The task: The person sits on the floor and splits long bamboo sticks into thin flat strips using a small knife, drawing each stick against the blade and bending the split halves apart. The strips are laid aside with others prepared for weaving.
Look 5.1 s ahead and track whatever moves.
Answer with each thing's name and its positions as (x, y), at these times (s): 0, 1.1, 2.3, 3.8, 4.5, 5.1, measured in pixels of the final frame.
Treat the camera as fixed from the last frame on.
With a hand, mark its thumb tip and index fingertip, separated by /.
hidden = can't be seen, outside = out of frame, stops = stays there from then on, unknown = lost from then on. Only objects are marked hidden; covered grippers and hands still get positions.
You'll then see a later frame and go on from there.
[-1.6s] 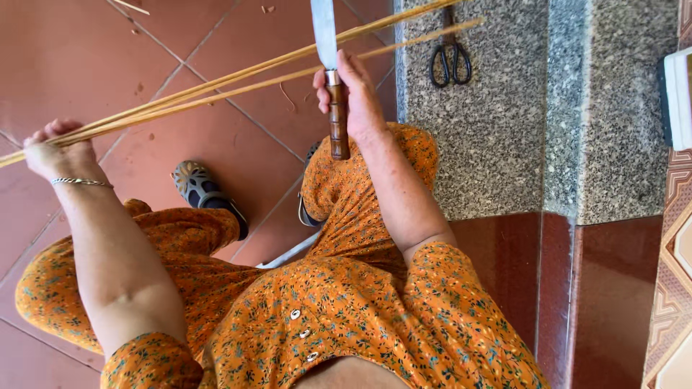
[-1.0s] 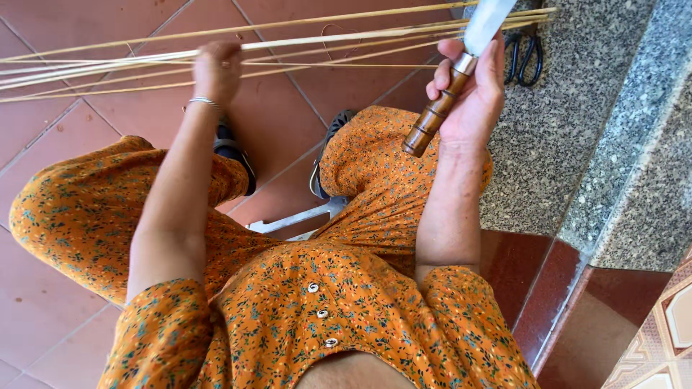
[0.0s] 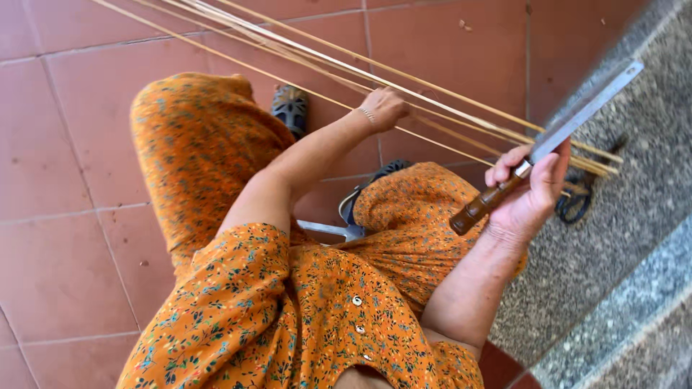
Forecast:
wooden-handled knife: (527, 165) (350, 28) (368, 64) (372, 45) stops
long bamboo stick: (362, 89) (42, 53) (62, 5) (64, 5) (68, 28) (15, 24)
left hand: (406, 110)/(413, 112) outside outside/(299, 3) outside (337, 10)/(321, 16) (330, 1)/(336, 1)
right hand: (561, 158)/(562, 132) outside (400, 41)/(336, 7) (411, 30)/outside (400, 24)/outside (402, 6)/(330, 7)

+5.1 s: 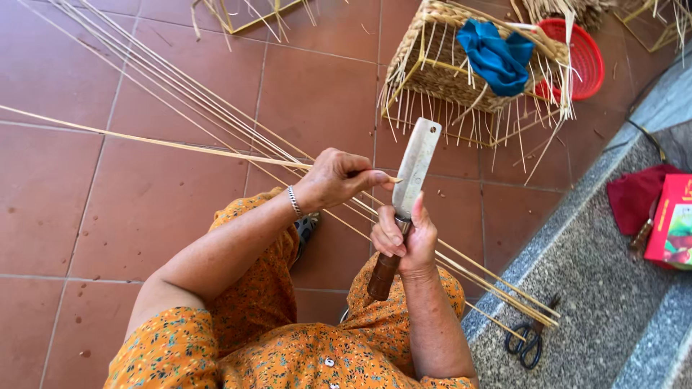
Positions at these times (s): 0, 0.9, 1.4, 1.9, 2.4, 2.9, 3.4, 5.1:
wooden-handled knife: (404, 209) (406, 207) (388, 209) (408, 211) (401, 214) (390, 209) (393, 211) (395, 199)
long bamboo stick: (195, 148) (231, 163) (241, 178) (258, 183) (257, 184) (252, 193) (265, 189) (321, 179)
left hand: (383, 180)/(383, 180) (375, 179)/(354, 184) (374, 185)/(360, 194) (365, 186)/(349, 195) (365, 187)/(350, 198) (374, 183)/(368, 185) (414, 186)/(416, 176) unknown
right hand: (426, 195)/(383, 184) (429, 199)/(382, 185) (411, 199)/(375, 195) (432, 201)/(375, 183) (425, 205)/(371, 185) (414, 194)/(376, 178) (412, 196)/(386, 188) (420, 184)/(385, 167)

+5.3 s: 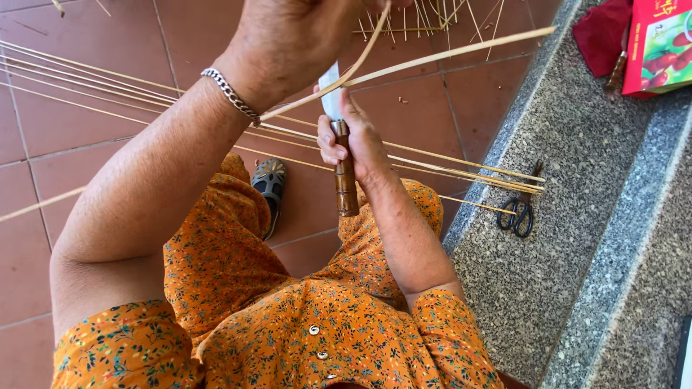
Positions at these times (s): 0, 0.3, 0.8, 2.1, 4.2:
wooden-handled knife: (338, 121) (335, 127) (367, 99) (330, 116) (325, 114)
long bamboo stick: (281, 109) (227, 133) (271, 102) (298, 103) (285, 98)
right hand: (352, 93)/(321, 95) (338, 100)/(326, 111) (385, 73)/(346, 72) (341, 88)/(319, 100) (335, 86)/(311, 93)

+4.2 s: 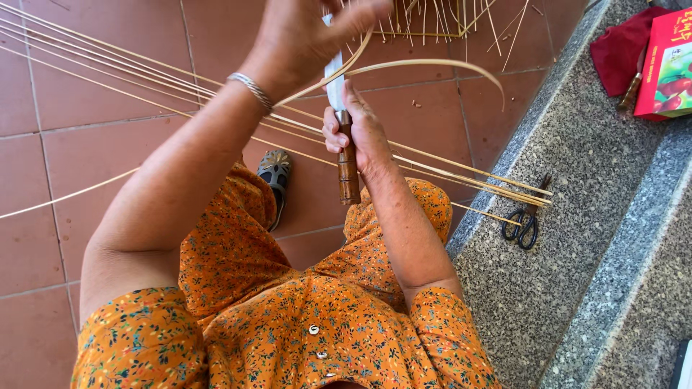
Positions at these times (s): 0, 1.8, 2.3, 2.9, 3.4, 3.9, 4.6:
wooden-handled knife: (341, 110) (372, 80) (419, 73) (396, 95) (413, 82) (425, 77) (341, 99)
long bamboo stick: (303, 92) (331, 80) (367, 76) (378, 90) (357, 79) (319, 87) (293, 84)
right hand: (353, 83)/(328, 89) (391, 51)/(358, 57) (445, 45)/(417, 49) (414, 65)/(394, 77) (438, 53)/(400, 61) (452, 51)/(416, 62) (354, 74)/(329, 79)

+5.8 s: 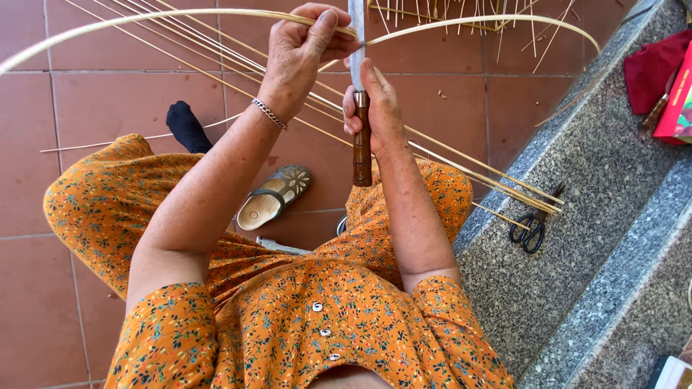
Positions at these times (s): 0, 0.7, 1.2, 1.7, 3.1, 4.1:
wooden-handled knife: (360, 89) (376, 91) (403, 85) (459, 75) (371, 97) (385, 94)
long bamboo stick: (362, 44) (359, 60) (322, 72) (345, 71) (363, 59) (330, 76)
left hand: (329, 14)/(343, 21) (286, 39)/(298, 48) (179, 50)/(190, 58) (171, 20)/(187, 30) (215, 19)/(238, 21) (225, 47)/(236, 48)
right hand: (373, 59)/(348, 60) (390, 65)/(366, 55) (422, 62)/(396, 54) (490, 49)/(462, 32) (379, 67)/(366, 68) (404, 73)/(377, 66)

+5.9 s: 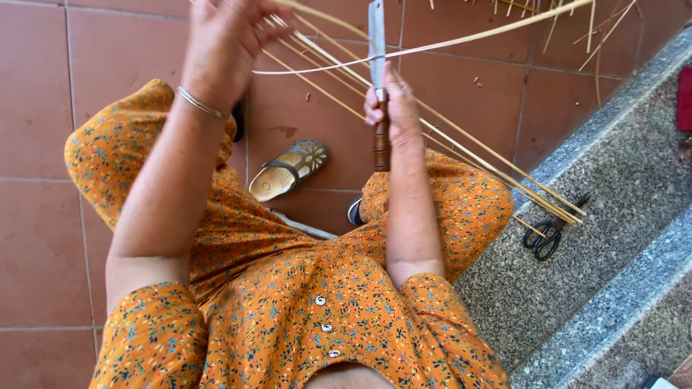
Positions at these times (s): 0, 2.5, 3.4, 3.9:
wooden-handled knife: (381, 89) (390, 113) (370, 135) (356, 115)
long bamboo stick: (400, 52) (442, 98) (464, 118) (505, 158)
right hand: (391, 63)/(374, 67) (406, 86)/(389, 87) (380, 101)/(367, 111) (364, 84)/(338, 98)

